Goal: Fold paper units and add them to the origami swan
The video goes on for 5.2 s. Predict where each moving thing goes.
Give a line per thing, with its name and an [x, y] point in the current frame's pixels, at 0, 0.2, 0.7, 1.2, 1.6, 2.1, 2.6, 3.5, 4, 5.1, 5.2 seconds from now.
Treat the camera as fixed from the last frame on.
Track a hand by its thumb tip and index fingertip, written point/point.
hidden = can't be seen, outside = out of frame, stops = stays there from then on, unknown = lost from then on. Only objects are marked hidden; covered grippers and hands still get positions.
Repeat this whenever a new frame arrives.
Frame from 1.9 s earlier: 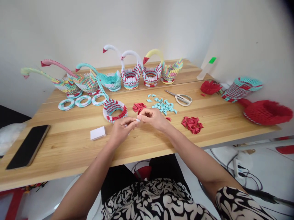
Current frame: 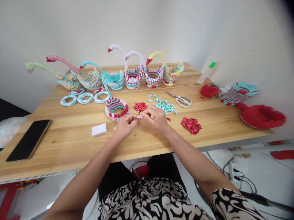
small white folded paper: [140, 117] [140, 117] [139, 118] [141, 114] [139, 117] [139, 117] [139, 119] [135, 112] stops
right hand: [141, 113]/[142, 119] [141, 113]/[143, 118] [139, 115]/[141, 119] [143, 110]/[143, 115] [140, 113]/[141, 118] [140, 113]/[141, 118] [138, 115]/[139, 116] [138, 116]/[137, 118] [138, 115]/[141, 112] [138, 116]/[138, 119] [138, 115]/[138, 118]

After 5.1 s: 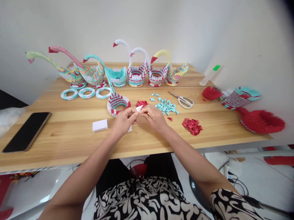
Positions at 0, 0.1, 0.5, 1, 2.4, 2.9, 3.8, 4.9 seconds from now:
right hand: [141, 113]/[141, 116] [141, 113]/[141, 115] [141, 112]/[143, 109] [144, 113]/[140, 108] [142, 113]/[141, 108] [143, 111]/[141, 109] [142, 113]/[140, 110] [146, 108]/[142, 110]

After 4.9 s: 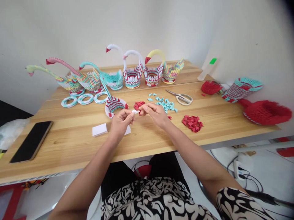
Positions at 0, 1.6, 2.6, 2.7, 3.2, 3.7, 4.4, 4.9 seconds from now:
right hand: [142, 108]/[139, 112] [156, 119]/[164, 129] [137, 114]/[139, 116] [137, 114]/[138, 115] [138, 112]/[139, 116] [137, 111]/[138, 115] [137, 115]/[136, 116] [136, 115]/[136, 116]

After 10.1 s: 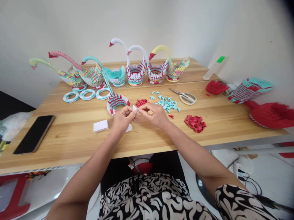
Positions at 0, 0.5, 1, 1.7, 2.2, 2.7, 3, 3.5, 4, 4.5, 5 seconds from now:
small white folded paper: [135, 109] [134, 108] [134, 107] [140, 114] [138, 110] [140, 108] [137, 109] [143, 108] [141, 108] stops
left hand: [139, 110]/[135, 114] [138, 109]/[135, 114] [139, 109]/[136, 113] [143, 115]/[140, 118] [139, 110]/[137, 114] [140, 112]/[138, 113] [140, 112]/[137, 115] [143, 105]/[141, 109] [143, 107]/[140, 108] [139, 106]/[134, 103] [143, 110]/[139, 107]
right hand: [140, 110]/[139, 112] [140, 111]/[137, 113] [140, 112]/[136, 113] [139, 111]/[139, 111] [141, 107]/[142, 110] [140, 110]/[142, 112] [141, 108]/[140, 111] [145, 103]/[145, 107] [142, 104]/[142, 107] [142, 107]/[141, 103] [142, 106]/[141, 105]

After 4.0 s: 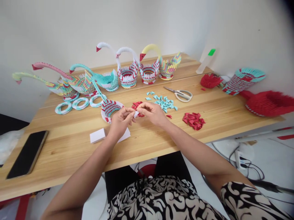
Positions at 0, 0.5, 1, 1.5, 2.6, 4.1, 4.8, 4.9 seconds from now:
left hand: [138, 113]/[135, 113] [134, 112]/[128, 109] [138, 115]/[134, 112] [134, 113]/[135, 113] [134, 113]/[135, 115] [132, 112]/[128, 103] [134, 115]/[135, 105] [135, 116]/[137, 106]

